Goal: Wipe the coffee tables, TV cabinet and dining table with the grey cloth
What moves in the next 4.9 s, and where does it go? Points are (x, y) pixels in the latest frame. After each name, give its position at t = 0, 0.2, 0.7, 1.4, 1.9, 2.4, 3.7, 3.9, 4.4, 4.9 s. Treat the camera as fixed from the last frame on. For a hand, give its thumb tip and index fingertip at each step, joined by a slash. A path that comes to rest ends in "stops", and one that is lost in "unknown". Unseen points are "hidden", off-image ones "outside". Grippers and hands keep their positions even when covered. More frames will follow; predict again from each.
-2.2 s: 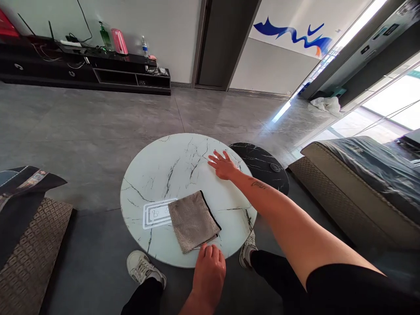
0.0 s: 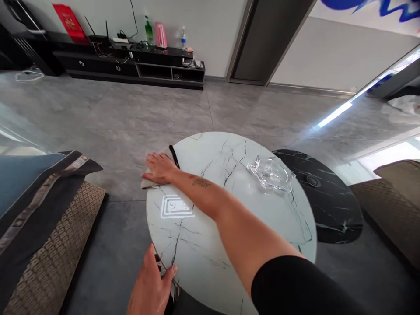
grey cloth: (159, 169) (203, 147) (175, 157) (293, 228) (197, 211) (168, 216) (162, 192) (164, 210) (236, 144) (190, 145)
left hand: (168, 261)/(155, 245) (167, 264)/(155, 247) (168, 262)/(153, 244) (191, 284)/(189, 280) outside/(238, 309) outside outside/(245, 293) (236, 306)/(231, 281) (237, 284)/(234, 281) (234, 282)/(231, 277)
right hand: (141, 172)/(146, 160) (189, 146)/(197, 139) (159, 161)/(164, 149) (275, 227)/(276, 207) (178, 224)/(180, 199) (144, 233)/(148, 204) (136, 205)/(149, 180) (137, 234)/(142, 202) (221, 136)/(234, 134) (174, 142)/(180, 139)

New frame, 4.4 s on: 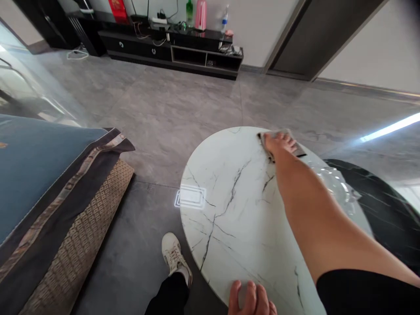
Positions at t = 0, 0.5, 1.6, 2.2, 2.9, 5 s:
grey cloth: (281, 145) (226, 138) (193, 173) (198, 213) (221, 275) (271, 287)
left hand: (270, 301)/(266, 298) (272, 302)/(267, 294) outside (170, 222)/(160, 210) (184, 232)/(186, 236) (201, 241)/(191, 226)
right hand: (266, 133)/(281, 132) (213, 132)/(217, 131) (177, 176)/(180, 160) (178, 223)/(182, 195) (201, 296)/(198, 255) (241, 282)/(247, 248)

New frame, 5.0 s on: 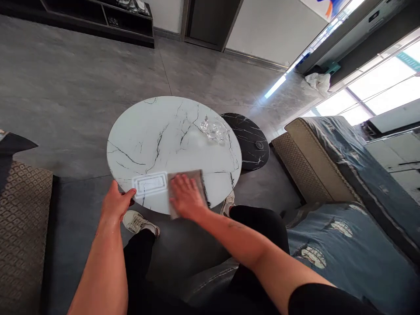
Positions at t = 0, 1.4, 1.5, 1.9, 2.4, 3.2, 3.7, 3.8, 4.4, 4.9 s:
grey cloth: (187, 192) (203, 158) (225, 160) (188, 156) (138, 156) (172, 157) (162, 159) (189, 158) (228, 156) (136, 172)
right hand: (169, 198)/(172, 180) (192, 159)/(194, 147) (215, 159)/(218, 149) (175, 156)/(180, 145) (121, 164)/(121, 148) (158, 161)/(162, 147) (147, 165)/(147, 149) (177, 162)/(178, 148) (217, 154)/(220, 146) (125, 182)/(117, 167)

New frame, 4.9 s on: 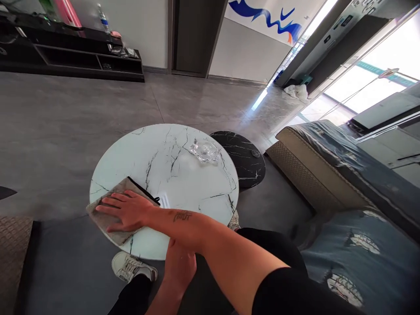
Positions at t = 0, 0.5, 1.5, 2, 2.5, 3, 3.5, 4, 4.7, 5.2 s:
grey cloth: (121, 210) (230, 180) (128, 200) (231, 181) (120, 212) (184, 193) (210, 191) (107, 205) (206, 190) (177, 141)
left hand: (192, 249)/(197, 237) (190, 249)/(194, 228) (190, 249)/(196, 235) (190, 247)/(194, 228) unknown
right hand: (108, 225)/(100, 208) (220, 184)/(218, 170) (114, 215)/(107, 199) (224, 186)/(223, 173) (103, 233)/(98, 210) (174, 209)/(170, 190) (198, 199)/(196, 182) (96, 222)/(86, 206) (198, 197)/(194, 181) (163, 136)/(174, 131)

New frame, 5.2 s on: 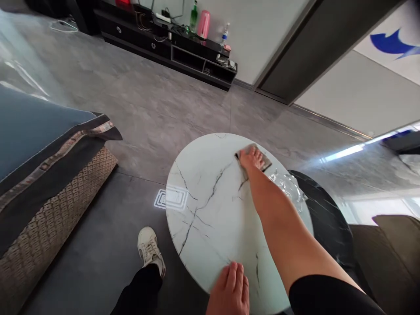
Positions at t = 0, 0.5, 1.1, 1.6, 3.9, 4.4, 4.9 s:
grey cloth: (253, 160) (221, 140) (179, 212) (248, 287) (245, 297) (189, 239) (179, 183)
left hand: (247, 290)/(246, 277) (245, 278)/(246, 271) outside/(251, 312) (187, 238)/(182, 246) (178, 223)/(172, 220) (161, 209)/(172, 215) (148, 208)/(170, 217)
right hand: (242, 149)/(254, 148) (209, 138)/(212, 132) (163, 231)/(158, 206) outside/(223, 272) outside/(219, 292) (170, 256)/(171, 227) (162, 190)/(163, 174)

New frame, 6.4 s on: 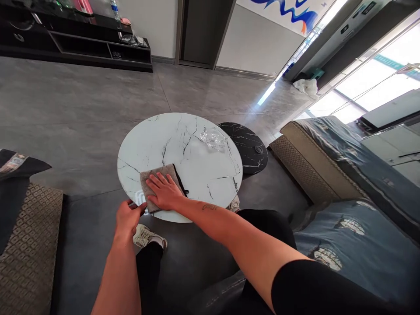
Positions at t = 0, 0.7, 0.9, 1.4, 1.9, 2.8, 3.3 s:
grey cloth: (163, 187) (235, 163) (208, 165) (145, 185) (182, 205) (234, 164) (235, 150)
left hand: (146, 201)/(139, 198) (139, 197)/(140, 202) (137, 193)/(142, 199) (114, 195)/(138, 195) (120, 194)/(137, 196) unknown
right hand: (148, 196)/(146, 180) (227, 160)/(233, 155) (197, 164)/(202, 155) (132, 195)/(127, 179) (174, 226)/(164, 204) (230, 171)/(226, 159) (230, 155)/(227, 145)

